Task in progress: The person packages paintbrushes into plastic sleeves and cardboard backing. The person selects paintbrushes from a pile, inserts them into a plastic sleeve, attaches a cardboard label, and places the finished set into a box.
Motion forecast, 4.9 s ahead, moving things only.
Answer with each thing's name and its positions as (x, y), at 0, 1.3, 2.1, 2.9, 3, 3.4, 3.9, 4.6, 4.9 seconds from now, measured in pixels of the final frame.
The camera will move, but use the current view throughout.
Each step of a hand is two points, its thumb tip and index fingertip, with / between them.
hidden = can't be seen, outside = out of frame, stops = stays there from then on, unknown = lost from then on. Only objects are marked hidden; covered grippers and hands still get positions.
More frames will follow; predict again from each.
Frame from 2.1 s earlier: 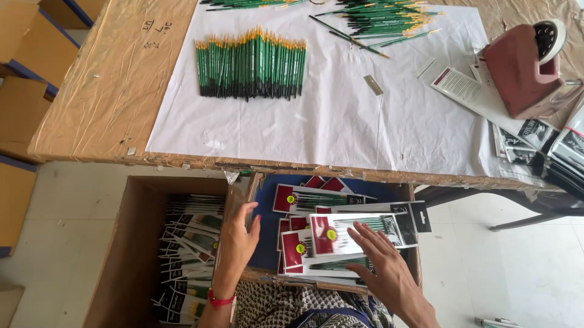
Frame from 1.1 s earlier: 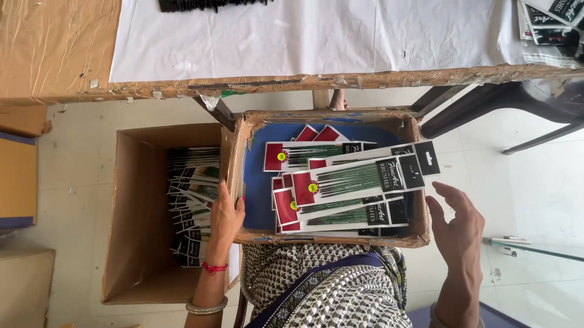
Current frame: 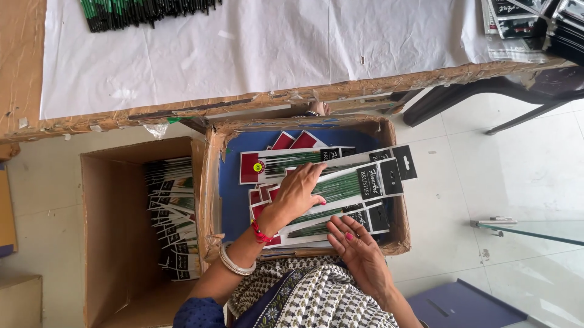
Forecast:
stack of paintbrush packets: (339, 188) (377, 245) (392, 232) (411, 232) (430, 226) (359, 221) (385, 223) (400, 229) (367, 245)
packet of green paintbrushes: hidden hidden (355, 192) (340, 187) (337, 187) (327, 184) (333, 183) hidden hidden
packet of green paintbrushes: (292, 164) (292, 164) (292, 164) (292, 164) (292, 164) (292, 164) (292, 164) (292, 164) (302, 179)
left hand: (325, 203)/(323, 164) (357, 222)/(350, 207) (362, 205)/(359, 167) (354, 190)/(343, 176) (348, 188)/(336, 175) (334, 185)/(318, 174) (332, 186)/(320, 180) (335, 175)/(335, 168) (297, 191)/(296, 153)
right hand: (350, 232)/(343, 216) (372, 243)/(372, 222) (407, 231)/(400, 210) (417, 234)/(417, 221) (428, 233)/(430, 221) (351, 229)/(353, 220) (397, 221)/(392, 212) (409, 231)/(396, 213) (373, 245)/(363, 229)

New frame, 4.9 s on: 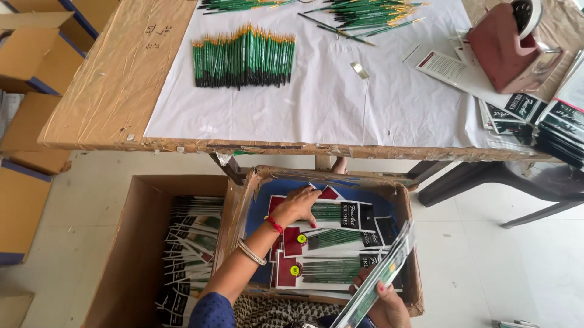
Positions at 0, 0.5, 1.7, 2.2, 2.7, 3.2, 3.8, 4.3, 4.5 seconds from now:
stack of paintbrush packets: (376, 282) (398, 262) (386, 264) (405, 282) (389, 269) (434, 277) (420, 270) (399, 275) (401, 271)
packet of green paintbrushes: (321, 213) (392, 240) hidden hidden hidden hidden hidden hidden hidden
packet of green paintbrushes: (338, 239) (338, 239) (357, 213) hidden hidden hidden hidden hidden hidden
packet of green paintbrushes: hidden (344, 205) (344, 205) (353, 213) (372, 215) hidden hidden hidden hidden
packet of green paintbrushes: (330, 272) (330, 272) (330, 272) (330, 272) (330, 272) (339, 254) (383, 247) hidden hidden
packet of green paintbrushes: hidden hidden hidden hidden hidden hidden (340, 219) (360, 212) (389, 255)
left hand: (315, 225)/(319, 191) (364, 240)/(363, 237) (343, 232)/(341, 222) (334, 225)/(356, 196) (356, 227)/(355, 225) (331, 266)/(334, 234) (372, 245)/(372, 239) (355, 222)/(354, 211) (377, 238)/(380, 237)
right hand: (381, 281)/(373, 268) (393, 264)/(388, 244) (394, 264)/(390, 243) (423, 287)/(401, 258) (398, 272)/(390, 256) (443, 289)/(429, 265) (429, 274)/(414, 251) (418, 277)/(401, 257) (414, 273)/(406, 252)

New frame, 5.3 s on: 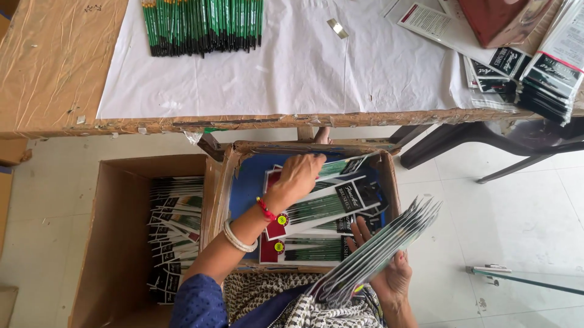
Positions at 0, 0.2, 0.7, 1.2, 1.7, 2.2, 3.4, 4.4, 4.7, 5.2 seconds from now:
stack of paintbrush packets: (376, 253) (379, 240) (375, 247) (397, 254) (384, 240) (388, 262) (391, 251) (404, 264) (395, 261) (407, 263)
packet of green paintbrushes: (328, 171) (358, 227) hidden hidden hidden hidden hidden hidden hidden hidden
packet of green paintbrushes: (319, 209) (319, 209) (339, 196) hidden hidden hidden hidden hidden hidden hidden
packet of green paintbrushes: hidden (311, 188) (311, 188) (321, 189) (345, 231) hidden hidden hidden hidden hidden
empty sleeve with printed card: hidden hidden hidden hidden hidden hidden (332, 207) (335, 180) (380, 206) (299, 171)
left hand: (313, 173)/(317, 168) (352, 214)/(350, 215) (335, 202)/(334, 192) (316, 203)/(318, 171) (355, 213)/(351, 210) (314, 221)/(313, 198) (342, 202)/(343, 198) (324, 177)/(321, 174) (359, 198)/(362, 204) (300, 160)/(309, 150)
right hand: (398, 253)/(382, 230) (396, 242)/(387, 222) (394, 247)/(387, 227) (421, 256)/(390, 228) (407, 249)/(388, 223) (415, 264)/(387, 237) (423, 255)/(390, 225) (437, 265)/(402, 232) (430, 263)/(394, 219) (443, 267)/(409, 234)

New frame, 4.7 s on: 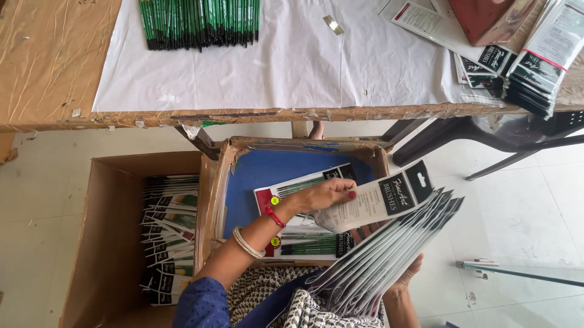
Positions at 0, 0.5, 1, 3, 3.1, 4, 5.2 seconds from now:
stack of paintbrush packets: (388, 253) (399, 256) (397, 246) hidden hidden (397, 246) (409, 243)
packet of green paintbrushes: (306, 187) (306, 187) (306, 187) (306, 187) (312, 196) (388, 222) hidden
packet of green paintbrushes: (310, 244) (310, 244) (310, 244) (310, 244) (310, 244) (310, 244) (317, 206)
empty sleeve with printed card: (374, 200) (294, 165) (351, 168) (362, 43) stops
left hand: (354, 192)/(356, 198) (295, 155)/(304, 144) (331, 163)/(359, 160) (363, 143)/(356, 151) (335, 187)/(331, 188) (343, 204)/(338, 197) (307, 207)/(316, 197)
right hand: (422, 255)/(387, 213) (434, 259)/(402, 227) (428, 253)/(396, 222) unknown

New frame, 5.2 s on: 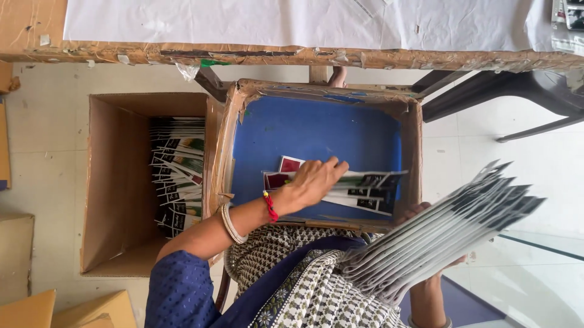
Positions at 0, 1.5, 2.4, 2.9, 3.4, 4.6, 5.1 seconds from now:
stack of paintbrush packets: (438, 232) (441, 229) (413, 207) (318, 140) (144, 187) hidden hidden
left hand: (324, 179)/(335, 168) (375, 189)/(380, 188) (358, 255)/(364, 165) (289, 187)/(269, 132) (165, 194)/(166, 195) (205, 22)/(200, 9) (204, 24)/(205, 17)
right hand: (461, 259)/(422, 216) (465, 266)/(445, 220) (366, 235)/(382, 186) (311, 202)/(315, 158) (283, 202)/(277, 178) outside outside

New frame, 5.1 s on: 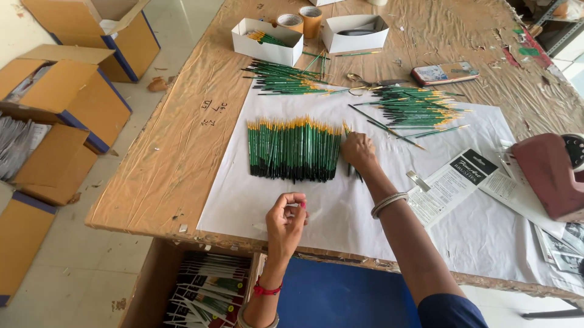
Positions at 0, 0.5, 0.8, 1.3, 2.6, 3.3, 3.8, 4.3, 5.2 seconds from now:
bunch of green paintbrushes: (351, 153) (391, 215) (401, 212) (399, 210) (407, 211) (407, 211) (401, 212) (401, 214) (407, 213)
small bunch of green paintbrushes: hidden hidden hidden hidden (379, 194) (385, 194) (384, 194) (372, 186) (370, 152)
left hand: (303, 203)/(304, 198) (310, 208)/(311, 202) (371, 216)/(374, 203) (409, 230)/(410, 225) (411, 201)/(403, 196) (417, 202)/(408, 196) (415, 206)/(405, 202) (405, 188)/(395, 187) (394, 132)/(401, 146)
right hand: (348, 144)/(353, 143) (375, 224)/(367, 223) (381, 226)/(374, 226) (380, 229)/(377, 226) (381, 229)/(373, 217) (379, 229)/(371, 218) (375, 229)/(367, 224) (376, 230)/(365, 221) (393, 228)/(387, 224)

